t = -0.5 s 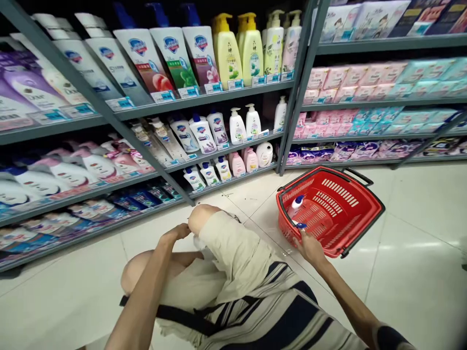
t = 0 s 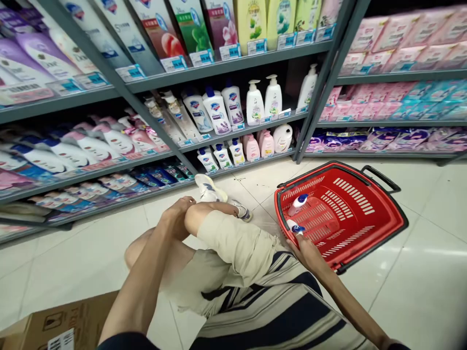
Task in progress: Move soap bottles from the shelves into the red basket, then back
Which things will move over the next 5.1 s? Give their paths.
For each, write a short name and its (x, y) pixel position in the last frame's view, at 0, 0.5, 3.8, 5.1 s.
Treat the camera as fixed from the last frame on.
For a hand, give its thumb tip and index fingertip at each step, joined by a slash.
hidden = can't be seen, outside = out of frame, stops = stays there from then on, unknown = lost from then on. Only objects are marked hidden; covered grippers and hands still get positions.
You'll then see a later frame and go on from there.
white Safeguard soap bottle with lavender label: (298, 204) (298, 204) (305, 195) (217, 147)
red shopping basket: (337, 216) (331, 211) (321, 196) (321, 196)
right hand: (289, 240)/(290, 234) (279, 224)/(282, 214) (296, 195)/(304, 195) (253, 204)/(257, 201)

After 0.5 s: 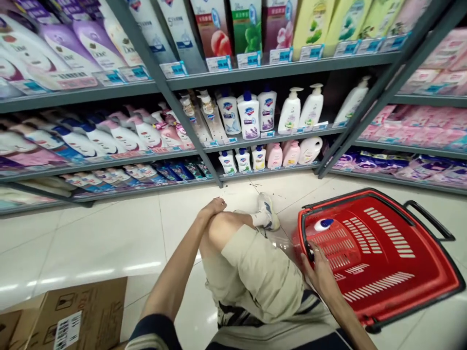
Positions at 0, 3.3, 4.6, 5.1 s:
white Safeguard soap bottle with lavender label: (323, 226) (334, 223) (249, 159) (252, 160)
red shopping basket: (372, 255) (354, 228) stops
right hand: (304, 254)/(306, 242) (324, 222)/(334, 223) (273, 220)/(278, 218) (276, 223)/(278, 223)

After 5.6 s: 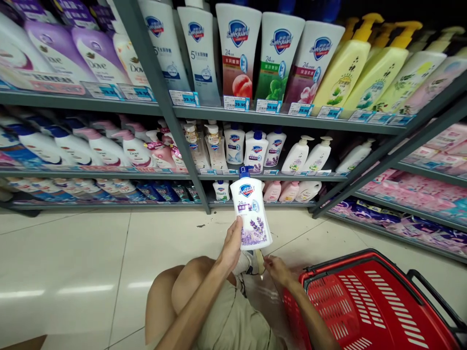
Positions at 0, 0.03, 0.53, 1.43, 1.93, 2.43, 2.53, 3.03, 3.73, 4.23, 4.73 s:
white Safeguard soap bottle with lavender label: (251, 210) (251, 211) (268, 217) (303, 179) (281, 152) (274, 156) stops
left hand: (240, 215)/(251, 215) (241, 215)/(252, 215) (260, 223)/(269, 222) (316, 192)/(307, 170) (286, 152)/(280, 142) (276, 155)/(274, 148) (275, 156)/(275, 147) (273, 160)/(276, 143) (222, 176)/(221, 171) (245, 171)/(244, 166) (250, 175)/(246, 163)
right hand: (261, 260)/(264, 263) (265, 253)/(264, 255) (277, 211)/(273, 203) (318, 190)/(320, 165) (288, 154)/(290, 140) unknown

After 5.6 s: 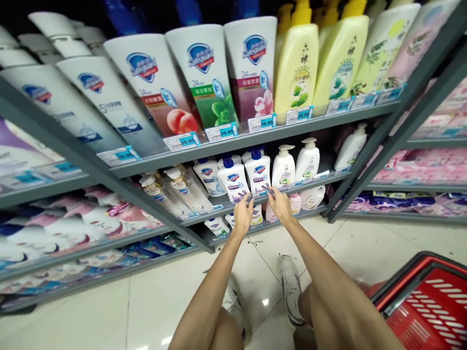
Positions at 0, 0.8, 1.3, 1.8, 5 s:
left hand: (253, 200)/(251, 194) (243, 203)/(227, 197) (241, 201)/(227, 196) (244, 192)/(233, 190) unknown

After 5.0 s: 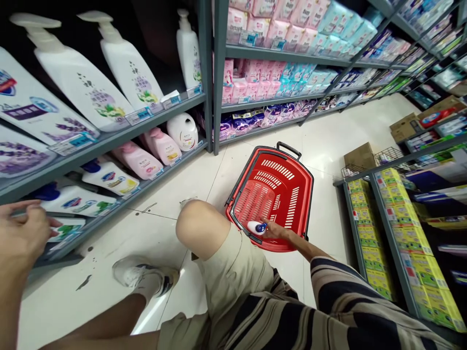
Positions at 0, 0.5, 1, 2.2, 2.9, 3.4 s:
white Safeguard soap bottle with light blue label: hidden (261, 199) (41, 190) outside outside (6, 230)

